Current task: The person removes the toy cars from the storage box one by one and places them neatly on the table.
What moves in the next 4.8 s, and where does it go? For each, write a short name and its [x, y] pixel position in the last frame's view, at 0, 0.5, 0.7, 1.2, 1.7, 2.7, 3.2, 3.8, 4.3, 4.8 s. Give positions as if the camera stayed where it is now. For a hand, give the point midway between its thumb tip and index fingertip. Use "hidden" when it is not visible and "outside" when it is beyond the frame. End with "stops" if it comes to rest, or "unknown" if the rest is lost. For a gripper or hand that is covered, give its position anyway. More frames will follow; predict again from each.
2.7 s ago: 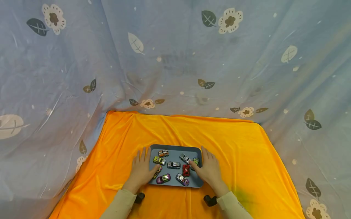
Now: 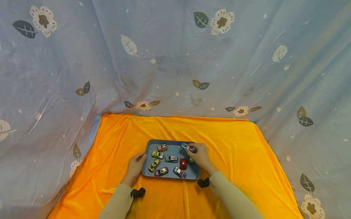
white and blue toy car: [187, 148] [215, 142] [217, 146] [215, 147] stops
red toy car: [183, 164] [183, 164] [183, 164] [183, 164] [183, 164] [183, 164] [181, 164] [181, 164] [182, 163] [206, 148]
right hand: [188, 149] [216, 144] [219, 147] [218, 148] [219, 147] [185, 161] [185, 164] [184, 165] [184, 163] [208, 149]

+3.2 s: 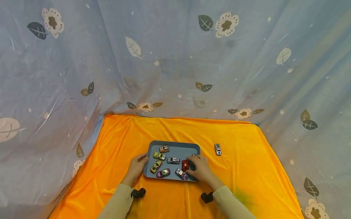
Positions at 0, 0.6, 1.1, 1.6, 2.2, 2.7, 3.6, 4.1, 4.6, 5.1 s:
red toy car: [185, 165] [185, 165] [186, 163] [210, 149] [226, 148] [224, 149] stops
right hand: [187, 166] [186, 167] [187, 165] [211, 150] [228, 149] [226, 150] [225, 149] [209, 149] [194, 158] [192, 160]

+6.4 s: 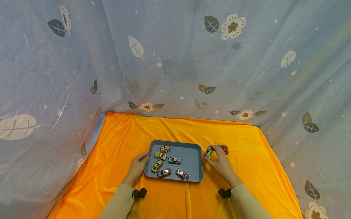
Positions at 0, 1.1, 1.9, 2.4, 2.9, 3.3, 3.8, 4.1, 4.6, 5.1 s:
green toy car: [208, 153] [231, 151] stops
white and purple toy car: [182, 175] [182, 175] [182, 175] [182, 175] [182, 175] [182, 174] [182, 172] [183, 171] [200, 162] [236, 155]
right hand: [209, 153] [231, 152] [205, 152] [186, 165] [182, 170] [182, 173] [182, 173] [184, 171] [201, 163] [238, 153]

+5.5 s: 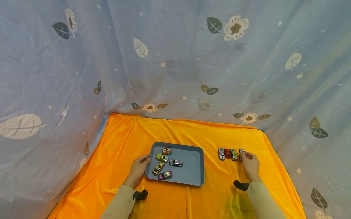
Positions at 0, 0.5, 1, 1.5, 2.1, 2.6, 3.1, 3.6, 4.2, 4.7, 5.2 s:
silver toy car: [176, 163] [176, 163] [176, 163] [176, 163] [176, 163] [176, 163] [176, 163] [176, 164] [187, 159] [217, 152] [241, 154]
right hand: [245, 153] [242, 154] [243, 154] [243, 152] [194, 157] [179, 161] [177, 164] [177, 166] [188, 161] [218, 154] [244, 155]

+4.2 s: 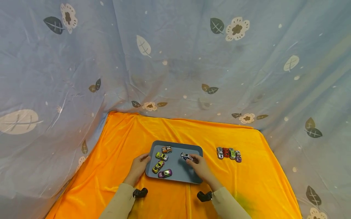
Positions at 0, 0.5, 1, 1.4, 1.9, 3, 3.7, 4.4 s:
silver toy car: [187, 157] [217, 151] [240, 153] [247, 154] [245, 155] stops
right hand: [188, 159] [217, 153] [243, 154] [250, 156] [249, 157] [248, 154] [211, 150] [176, 167]

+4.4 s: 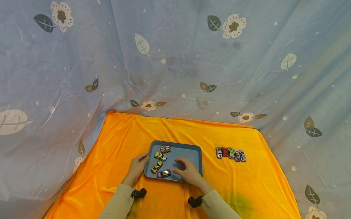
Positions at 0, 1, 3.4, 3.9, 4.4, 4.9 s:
purple and green toy car: [164, 174] [164, 174] [221, 164] stops
right hand: [174, 166] [164, 175] [223, 165] [225, 163] [206, 156] [175, 159]

